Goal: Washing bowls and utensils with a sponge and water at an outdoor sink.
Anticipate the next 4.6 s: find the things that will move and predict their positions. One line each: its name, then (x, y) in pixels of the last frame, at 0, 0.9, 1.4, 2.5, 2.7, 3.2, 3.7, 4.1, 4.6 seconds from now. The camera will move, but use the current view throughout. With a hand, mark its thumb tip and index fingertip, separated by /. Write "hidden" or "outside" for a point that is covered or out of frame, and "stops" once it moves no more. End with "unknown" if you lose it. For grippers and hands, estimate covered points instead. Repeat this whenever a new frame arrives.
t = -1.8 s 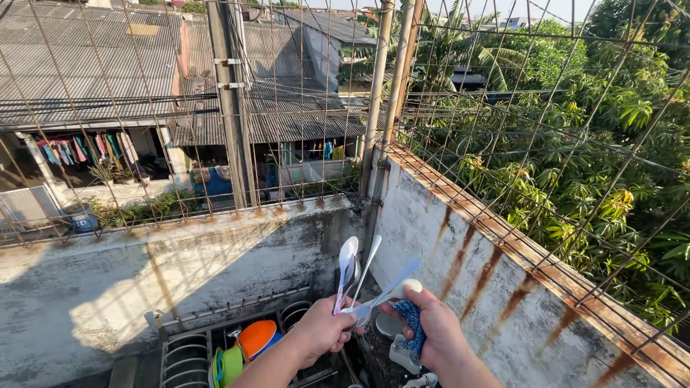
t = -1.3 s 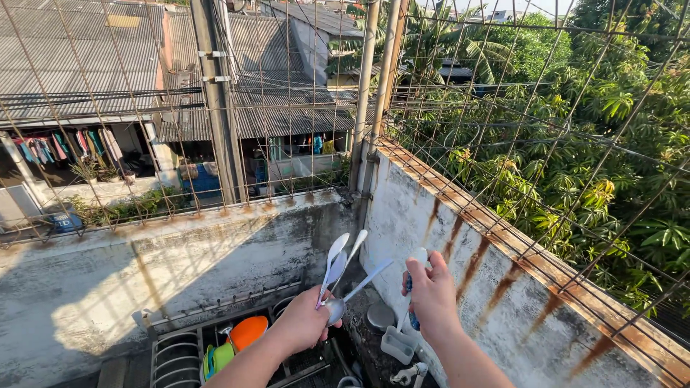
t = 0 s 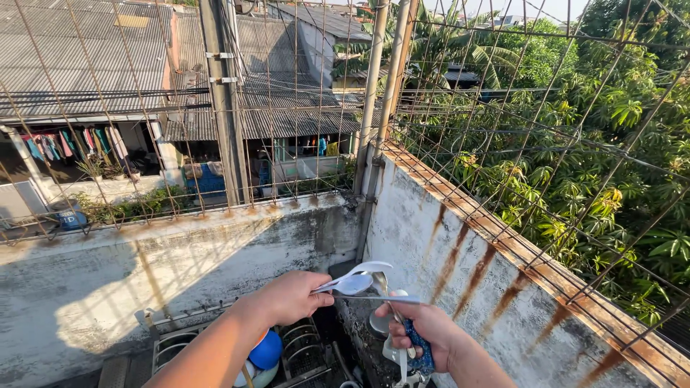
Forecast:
bunch of plastic and metal spoons: (360, 287) (352, 280) (356, 277) (355, 309) (350, 308) (357, 308) (348, 331) (358, 354) (354, 386)
blue knitted sponge: (418, 346) (373, 345) (363, 355) hidden hidden (369, 327) (372, 357) (371, 381) outside
left hand: (332, 300)/(324, 297) (340, 287)/(341, 294) (350, 294)/(348, 297) (374, 328)/(362, 338) (366, 324)/(358, 330) (378, 323)/(370, 318) (371, 351)/(363, 347) (368, 357)/(365, 355) (365, 386)/outside
right hand: (391, 295)/(383, 317) (364, 290)/(359, 306) (357, 291)/(352, 297) (358, 271)/(356, 278) (352, 280)/(354, 289) (380, 308)/(373, 300) (386, 347)/(385, 348) (377, 376)/(374, 377) outside

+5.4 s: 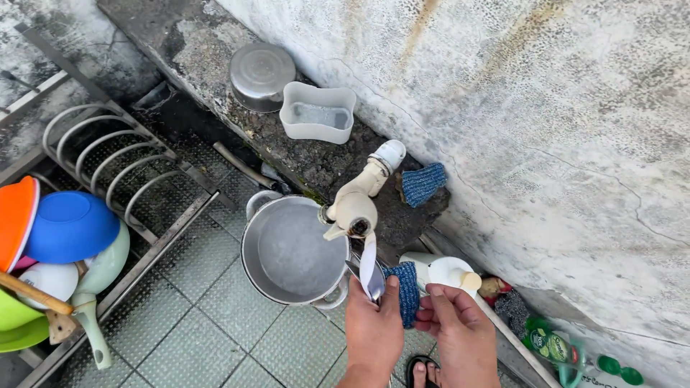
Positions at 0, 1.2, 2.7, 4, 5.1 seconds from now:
bunch of plastic and metal spoons: (370, 277) (418, 266) (417, 265) (338, 281) hidden
blue knitted sponge: (403, 292) (446, 285) (443, 284) (401, 298) hidden
left hand: (391, 277)/(380, 280) (437, 273)/(430, 266) (444, 276)/(440, 268) (383, 291)/(390, 272) unknown
right hand: (435, 290)/(428, 291) (481, 271)/(479, 266) (479, 271)/(473, 269) (393, 283)/(388, 280) unknown

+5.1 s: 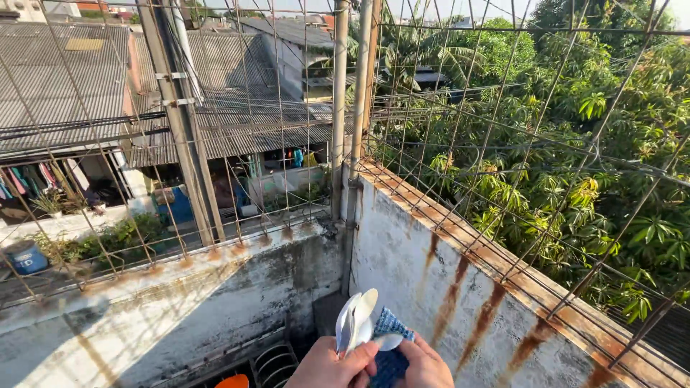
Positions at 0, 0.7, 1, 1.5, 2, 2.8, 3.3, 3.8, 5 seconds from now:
bunch of plastic and metal spoons: (355, 328) (353, 324) (355, 341) (361, 360) (364, 373) (361, 387) outside (362, 386) (355, 364)
blue knitted sponge: (390, 343) (381, 332) (378, 346) (398, 346) (388, 370) outside (411, 368) outside (399, 360)
left hand: (372, 340)/(365, 366) (367, 345)/(360, 346) (365, 342)/(350, 387) (370, 379)/outside outside outside outside outside (364, 382)/outside
right hand: (399, 340)/(393, 325) (377, 307)/(374, 321) (386, 297)/(361, 322) (402, 318)/(397, 343) (379, 327)/(379, 346) outside (392, 377)/(392, 380) outside/(384, 378) (389, 350)/(388, 343)

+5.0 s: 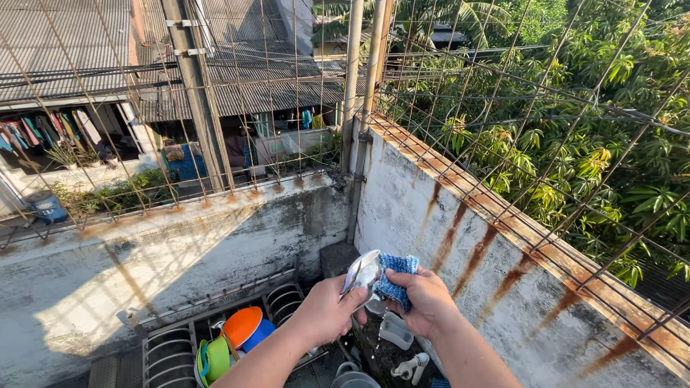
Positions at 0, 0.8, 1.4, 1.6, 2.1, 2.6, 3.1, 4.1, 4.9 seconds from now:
bunch of plastic and metal spoons: (359, 278) (368, 276) (377, 295) (374, 293) (367, 285) (360, 281) (386, 318) (370, 296) (370, 309)
blue knitted sponge: (397, 278) (390, 285) (411, 297) (417, 272) (388, 295) (364, 292) (425, 326) (404, 281) (378, 296)
left hand: (366, 291)/(365, 298) (378, 284)/(366, 304) (382, 311)/(381, 320) (374, 307)/(371, 318) (376, 301)/(373, 320) (366, 311)/(371, 327) (385, 326)/(373, 342) (369, 311)/(363, 323) (372, 317)/(363, 332)
right hand: (389, 270)/(387, 266) (382, 264)/(376, 266) (386, 301)/(380, 289) (414, 274)/(410, 260) (379, 299)/(381, 282) (376, 302)/(350, 283) (383, 315)/(380, 322) (392, 275)/(387, 255) (380, 303)/(373, 290)

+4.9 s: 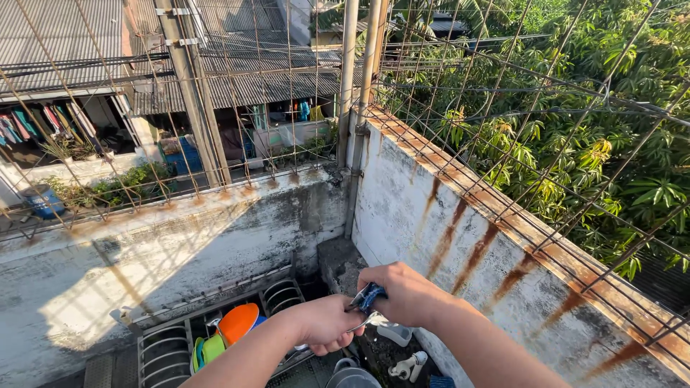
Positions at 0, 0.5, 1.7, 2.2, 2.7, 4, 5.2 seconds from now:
bunch of plastic and metal spoons: (363, 308) (354, 292) (360, 288) (362, 290) (367, 283) (354, 265) (370, 253)
blue knitted sponge: (371, 295) (389, 287) (385, 316) (384, 321) (385, 315) (384, 278) (373, 292)
left hand: (365, 317)/(355, 332) (326, 303)/(329, 291) (347, 308)/(335, 293) (357, 319)/(343, 304) (370, 301)/(356, 301) (364, 276)/(366, 293) (366, 297)/(344, 308)
right hand: (373, 302)/(365, 289) (381, 267)/(355, 274) (367, 287)/(363, 280) (367, 289)/(368, 292) (383, 273)/(383, 280) (390, 260)/(377, 247) (360, 252)/(351, 260)

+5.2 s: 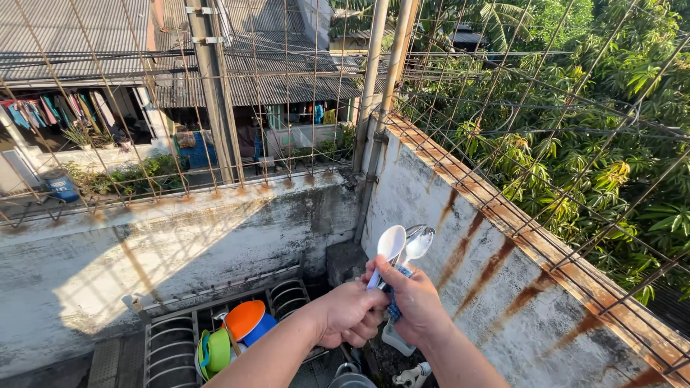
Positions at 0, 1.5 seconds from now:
bunch of plastic and metal spoons: (395, 257) (364, 258)
blue knitted sponge: (397, 295) (393, 337)
left hand: (387, 299)/(366, 308) (373, 255)/(376, 274)
right hand: (386, 255)/(376, 263) (378, 294)/(375, 316)

